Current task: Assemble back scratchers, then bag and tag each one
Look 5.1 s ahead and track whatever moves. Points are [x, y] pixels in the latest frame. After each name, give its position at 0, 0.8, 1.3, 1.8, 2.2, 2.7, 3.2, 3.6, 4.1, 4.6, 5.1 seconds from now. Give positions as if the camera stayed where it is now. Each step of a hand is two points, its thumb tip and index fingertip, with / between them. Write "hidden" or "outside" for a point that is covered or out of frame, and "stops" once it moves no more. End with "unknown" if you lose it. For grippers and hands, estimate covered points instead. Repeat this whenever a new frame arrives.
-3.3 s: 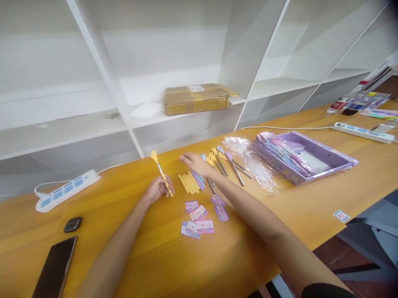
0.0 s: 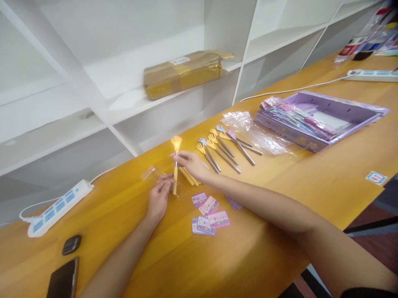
yellow back scratcher: [176, 166] [176, 176] [178, 175] [178, 176] [175, 178] [165, 178] [160, 178] [161, 179] [161, 178] [162, 180] [153, 177]
clear plastic bag: [159, 178] [148, 173] [149, 175] [152, 172] [150, 171] [149, 178] [141, 176] [146, 176] stops
left hand: [170, 182]/[172, 183] [152, 175]/[152, 178] [155, 176]/[157, 178] [157, 176]/[158, 176] [162, 178]/[161, 179] [163, 179]/[163, 179] [160, 177]/[160, 176] [161, 179]/[162, 177] [151, 175]/[161, 177] [154, 174]/[161, 177] [165, 180]/[171, 183]
right hand: [171, 157]/[171, 160] [175, 178]/[182, 183] [177, 176]/[185, 180] [177, 177]/[185, 182] [174, 182]/[171, 172] [189, 184]/[193, 184] [195, 183]/[197, 184] [194, 188]/[193, 187] [191, 189]/[196, 189] [189, 198]/[200, 193] [173, 194]/[180, 183]

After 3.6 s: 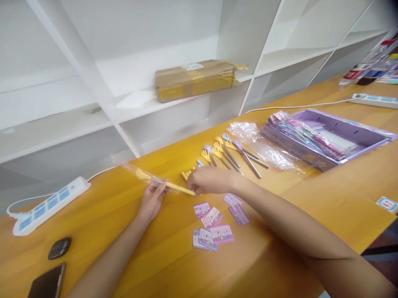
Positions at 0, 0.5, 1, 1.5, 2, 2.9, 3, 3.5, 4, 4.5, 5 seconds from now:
yellow back scratcher: [164, 183] [165, 183] [166, 185] [156, 180] [155, 176] [153, 175] [153, 176] [170, 182] [170, 184] [174, 183] [181, 189]
clear plastic bag: [149, 179] [151, 178] [149, 177] [151, 177] [158, 178] [150, 172] [151, 174] [167, 179] [170, 183] [173, 181] [179, 184]
left hand: [165, 183]/[165, 181] [155, 178]/[164, 181] [157, 178]/[164, 181] [169, 185]/[174, 188] [168, 183]/[171, 183] [175, 192]/[172, 191] [175, 192]/[172, 191] [191, 210]/[189, 209] [193, 215]/[193, 212] [192, 214]/[195, 199] [196, 226]/[199, 217]
right hand: [199, 196]/[198, 195] [196, 197]/[201, 197] [193, 207]/[205, 203] [176, 201]/[183, 189] [187, 193]/[174, 179] [175, 190]/[175, 188] [174, 188]/[174, 186] [190, 201]/[189, 195] [193, 215]/[199, 207] [196, 206]/[200, 212] [201, 200]/[206, 206]

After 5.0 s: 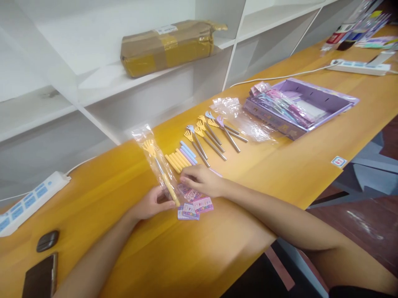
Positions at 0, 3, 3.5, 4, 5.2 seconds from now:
yellow back scratcher: [162, 172] [187, 214] [184, 224] [189, 226] [185, 242]
clear plastic bag: [159, 168] [187, 215] [185, 227] [190, 228] [185, 240]
right hand: [179, 181]/[186, 185] [176, 204]/[190, 205] [174, 216]/[184, 216] [181, 195]/[190, 199] [182, 181]/[185, 183]

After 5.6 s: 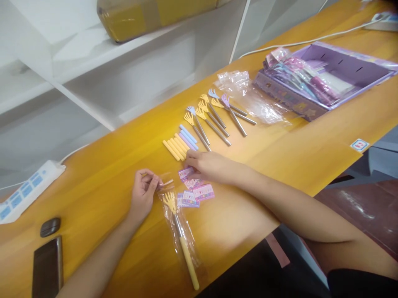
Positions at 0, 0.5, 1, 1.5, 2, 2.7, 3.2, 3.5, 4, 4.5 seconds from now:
yellow back scratcher: [181, 237] [181, 237] [181, 237] [181, 237] [181, 237] [181, 237] [181, 237] [181, 237] [183, 242] [182, 245]
purple paper tag: [186, 174] [178, 165] [170, 174] [171, 174] [173, 175] [171, 183] [172, 182] [173, 183] [169, 184] [168, 184]
left hand: [157, 178]/[154, 178] [156, 180]/[165, 178] [147, 180]/[166, 174] [145, 179]/[167, 173] [145, 179]/[170, 171] [144, 180]/[170, 170] [147, 182]/[171, 169] [151, 183]/[169, 168] [170, 188]/[173, 178] [169, 187]/[173, 180]
right hand: [190, 177]/[190, 169] [183, 165]/[183, 167] [176, 173]/[176, 172] [178, 172]/[172, 169] [179, 172]/[174, 172] [180, 180]/[176, 179] [180, 173]/[175, 162] [178, 173]/[175, 167] [177, 188]/[172, 182] [177, 193]/[171, 189]

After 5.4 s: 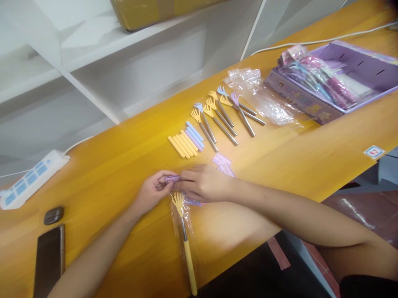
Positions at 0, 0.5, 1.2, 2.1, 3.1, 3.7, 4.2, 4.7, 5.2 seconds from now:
yellow back scratcher: [186, 240] [184, 241] [178, 239] outside [311, 73] hidden hidden hidden hidden
clear plastic bag: [185, 237] [183, 237] [177, 234] outside [308, 69] hidden hidden hidden hidden
blue scratcher claw with metal shaft: [206, 122] [206, 122] [206, 122] [206, 122] [206, 122] [206, 122] [204, 119] [188, 131] [174, 158]
light blue handle: [195, 131] [195, 131] [195, 131] [195, 131] [195, 131] [195, 131] [195, 131] [195, 131] [166, 171]
left hand: [175, 183]/[176, 177] [176, 184]/[176, 177] [167, 180]/[165, 175] [156, 173]/[167, 172] [160, 175]/[168, 176] [165, 180]/[170, 182] [167, 184]/[171, 186] [170, 187]/[173, 189] [166, 181]/[172, 182]
right hand: [183, 189]/[175, 187] [182, 190]/[182, 187] [180, 248]/[183, 237] outside [315, 64]/[316, 65] [224, 116]/[226, 121] [207, 129]/[213, 129] [197, 137]/[201, 132] [178, 171]/[185, 171]

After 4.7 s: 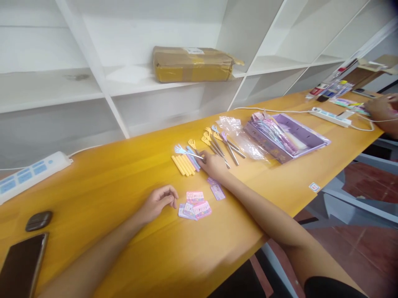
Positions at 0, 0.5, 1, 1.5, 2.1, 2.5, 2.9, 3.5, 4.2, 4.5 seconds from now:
blue scratcher claw with metal shaft: [190, 153] [181, 173] [220, 166] [209, 172] [211, 173] [210, 174] [210, 174] [208, 175] [203, 176] [202, 178]
light blue handle: [195, 157] [171, 183] [167, 189] [174, 195] [175, 197] [175, 199] [175, 199] [174, 200] [171, 200] [171, 201]
left hand: [174, 197]/[177, 200] [174, 190]/[175, 194] [170, 186]/[172, 196] [176, 193]/[180, 199] [179, 195]/[180, 203] stops
right hand: [197, 159]/[201, 156] [184, 183]/[188, 185] [202, 172]/[195, 179] [205, 166]/[198, 177] [205, 171]/[196, 181] [202, 175]/[194, 184] [200, 177]/[192, 186] [231, 150]/[216, 161] [217, 156]/[207, 168] [214, 160]/[203, 173]

